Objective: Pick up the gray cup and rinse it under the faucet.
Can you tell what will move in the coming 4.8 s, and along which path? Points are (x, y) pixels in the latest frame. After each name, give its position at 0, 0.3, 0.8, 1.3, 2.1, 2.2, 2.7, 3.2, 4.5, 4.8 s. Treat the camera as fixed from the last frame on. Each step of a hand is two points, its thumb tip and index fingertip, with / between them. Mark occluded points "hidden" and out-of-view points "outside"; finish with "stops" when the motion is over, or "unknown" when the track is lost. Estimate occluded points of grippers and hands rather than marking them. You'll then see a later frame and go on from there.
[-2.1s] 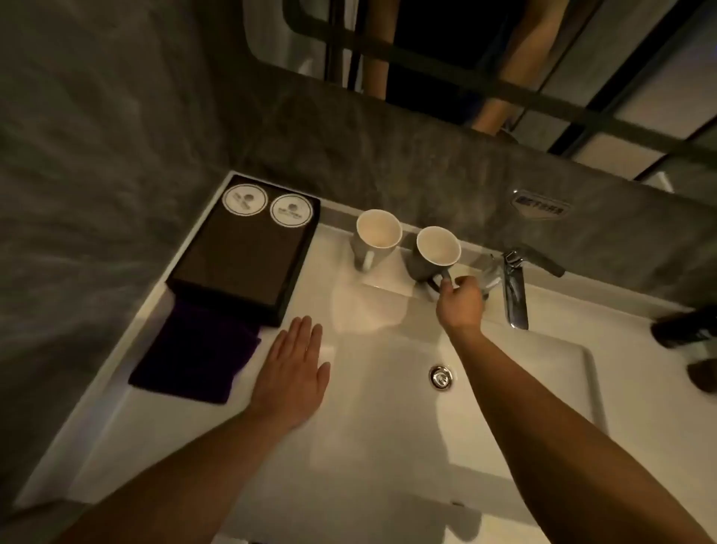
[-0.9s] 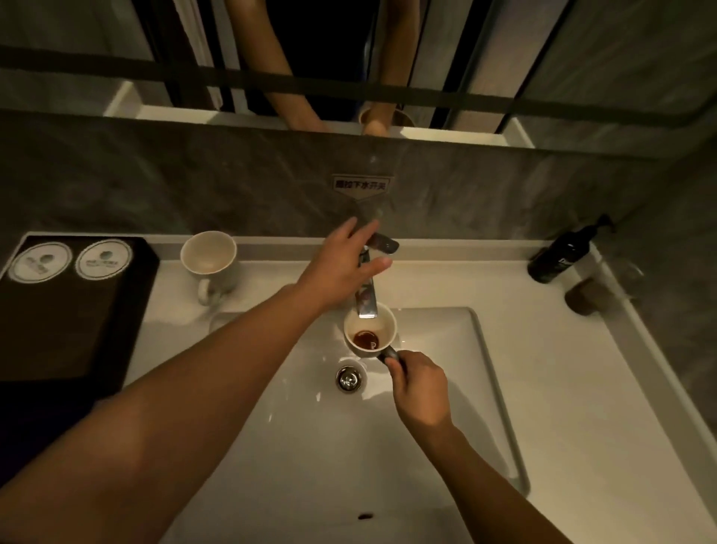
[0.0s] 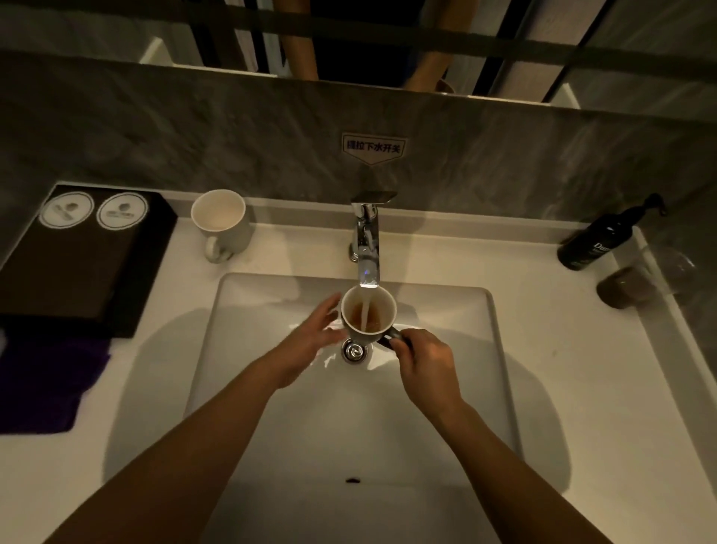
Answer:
gray cup: (367, 314) (364, 317) (365, 323) (361, 324) (377, 339) (375, 339) (369, 320) (374, 327) (353, 354) (346, 356)
left hand: (350, 331)/(349, 301) (363, 338)/(352, 293) (362, 344)/(349, 302) (367, 324)/(353, 294) (351, 299)/(360, 315) (352, 304)/(359, 316) (359, 313)/(364, 305) (363, 319)/(367, 313) (346, 316)/(346, 326) (356, 319)/(350, 325)
right hand: (397, 339)/(397, 342) (403, 325)/(399, 332) (404, 324)/(400, 328) (400, 312)/(393, 318) (402, 308)/(390, 329) (397, 309)/(386, 328) (387, 306)/(382, 314) (400, 298)/(387, 319) (379, 339)/(362, 306) (373, 353)/(366, 338)

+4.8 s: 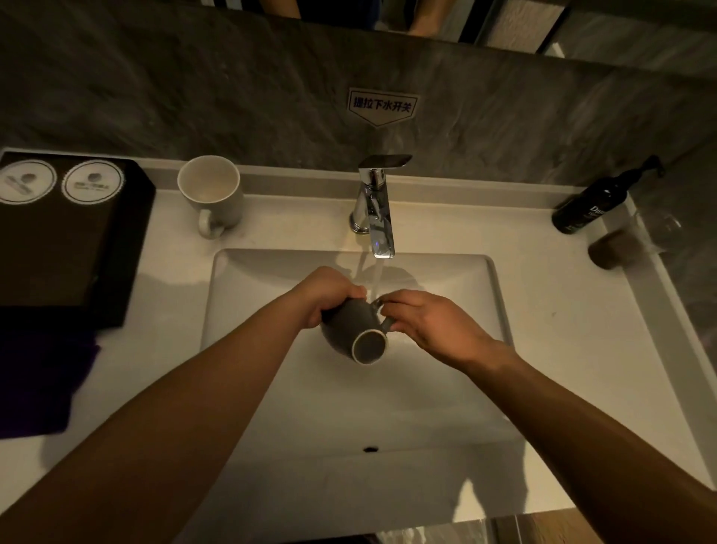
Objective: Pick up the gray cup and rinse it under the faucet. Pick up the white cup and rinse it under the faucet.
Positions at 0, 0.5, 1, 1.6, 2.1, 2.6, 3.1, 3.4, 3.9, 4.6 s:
gray cup: (355, 330) (334, 285) (312, 221) (308, 206) stops
white cup: (212, 192) (212, 192) (212, 192) (212, 192) (214, 189) (229, 205) (345, 288) (380, 292) (377, 288) (371, 297)
left hand: (367, 292)/(360, 299) (245, 290)/(232, 265) (203, 302)/(181, 269) (202, 303)/(181, 271) (205, 303)/(183, 270) (203, 302)/(181, 269) (348, 319)/(340, 254) (386, 326)/(376, 269) (386, 320)/(368, 264) (381, 302)/(355, 270)
right hand: (389, 326)/(380, 311) (354, 302)/(358, 311) (317, 233)/(323, 247) (298, 217)/(322, 213) (194, 226)/(209, 233) (247, 226)/(247, 246) (381, 310)/(377, 325) (417, 310)/(413, 320) (413, 299)/(410, 308) (413, 287)/(407, 300)

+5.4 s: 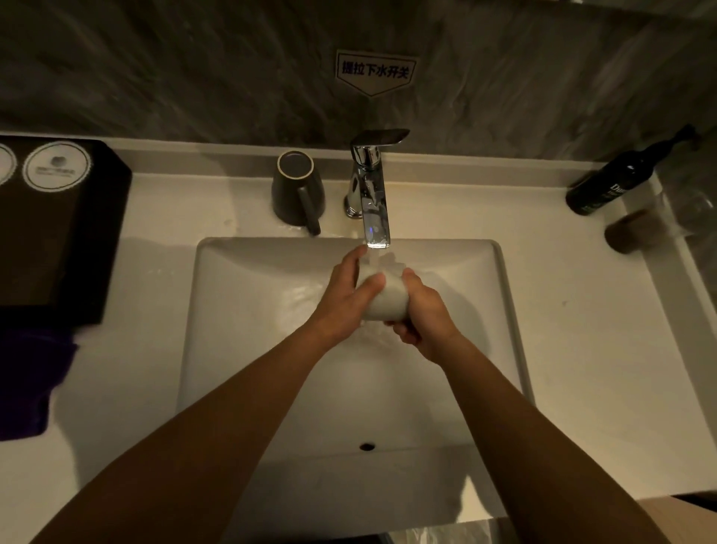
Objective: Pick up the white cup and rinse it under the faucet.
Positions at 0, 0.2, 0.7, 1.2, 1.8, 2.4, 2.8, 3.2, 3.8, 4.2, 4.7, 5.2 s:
white cup: (384, 292) (384, 292) (383, 284) (383, 282) (380, 286) (379, 282) (380, 280) (371, 286) (370, 288) (358, 287) (344, 296) (243, 234)
chrome faucet lever: (380, 138) (380, 138) (380, 138) (380, 138) (380, 138) (380, 138) (380, 138) (380, 138) (386, 148) stops
left hand: (380, 272)/(368, 250) (371, 255)/(372, 263) (379, 265)/(371, 250) (381, 269)/(374, 252) (371, 264)/(364, 250) (377, 263)/(364, 248) (384, 261)/(366, 246) (353, 245)/(355, 257) (340, 244)/(346, 258) (324, 250)/(335, 264) (308, 275)/(329, 281) (178, 352)/(156, 333)
right hand: (409, 271)/(389, 294) (410, 268)/(400, 280) (407, 258)/(392, 286) (403, 259)/(389, 282) (412, 262)/(391, 286) (406, 256)/(394, 281) (408, 258)/(391, 294) (402, 257)/(396, 265) (403, 200)/(401, 161) (397, 293)/(403, 297) (368, 308)/(370, 328) (260, 249)/(272, 257)

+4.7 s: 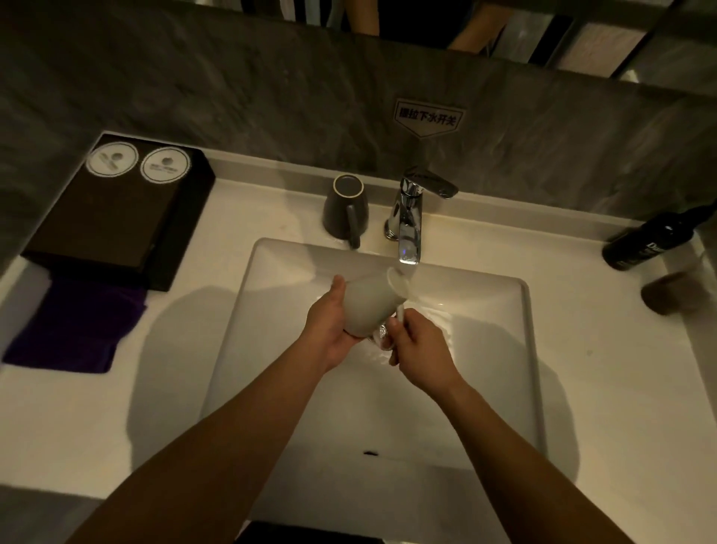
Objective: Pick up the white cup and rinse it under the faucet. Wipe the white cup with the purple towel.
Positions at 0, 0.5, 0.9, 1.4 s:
white cup: (371, 302) (296, 235) (286, 203) (282, 202)
left hand: (343, 280)/(360, 289) (222, 327)/(208, 309) (210, 330)/(191, 297) (114, 311)/(92, 306)
right hand: (391, 317)/(390, 336) (307, 250)/(315, 259) (295, 212)/(305, 224) (293, 255)/(307, 238)

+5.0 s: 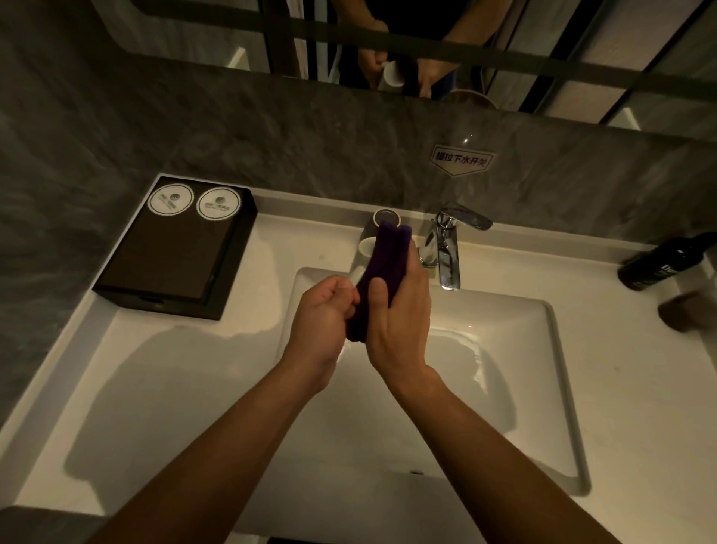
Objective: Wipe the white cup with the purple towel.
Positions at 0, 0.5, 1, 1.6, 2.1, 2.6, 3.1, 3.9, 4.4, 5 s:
white cup: (365, 267) (390, 289) (372, 293) (353, 297) (358, 308) (364, 321) (372, 327) (358, 308) (371, 305) (366, 325)
purple towel: (383, 275) (421, 306) (391, 298) (367, 293) (348, 296) (373, 318) (405, 340) (395, 330) (386, 333) (389, 329)
left hand: (345, 286)/(357, 306) (356, 277)/(358, 303) (340, 250)/(351, 267) (348, 274)/(340, 273) (322, 273)/(333, 280) (332, 265)/(356, 292) (351, 261)/(353, 288) (373, 307)/(348, 276) (330, 278)/(349, 284) (365, 278)/(371, 294)
right hand: (375, 272)/(396, 240) (421, 249)/(392, 260) (406, 270)/(393, 249) (360, 274)/(357, 258) (352, 279)/(343, 258) (399, 304)/(381, 276) (389, 288)/(381, 288) (405, 275)/(383, 303) (417, 286)/(384, 305) (389, 306)/(380, 317)

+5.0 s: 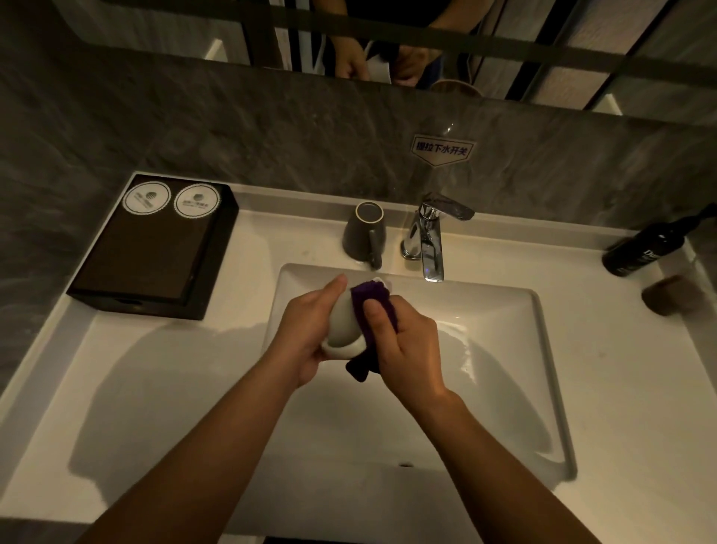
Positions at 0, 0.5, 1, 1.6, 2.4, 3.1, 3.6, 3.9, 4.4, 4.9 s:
white cup: (347, 320) (357, 325) (348, 332) (338, 326) (331, 326) (345, 333) (338, 329) stops
purple towel: (370, 323) (438, 254) (399, 288) (369, 312) (370, 324) (376, 351) (375, 328) (374, 341) (386, 331) (386, 341)
left hand: (345, 273)/(353, 289) (328, 294)/(343, 305) (329, 298)/(353, 307) (313, 289)/(331, 290) (322, 311)/(306, 295) (323, 291)/(331, 317) (317, 299)/(316, 296) (331, 284)/(340, 303) (353, 324)/(322, 290) (317, 278)/(332, 291)
right hand: (367, 300)/(361, 311) (447, 237)/(462, 221) (393, 286)/(418, 254) (374, 321)/(358, 296) (357, 310)/(347, 324) (355, 308)/(350, 334) (351, 335)/(341, 315) (356, 348)/(341, 329) (374, 322)/(357, 314) (370, 341)/(353, 325)

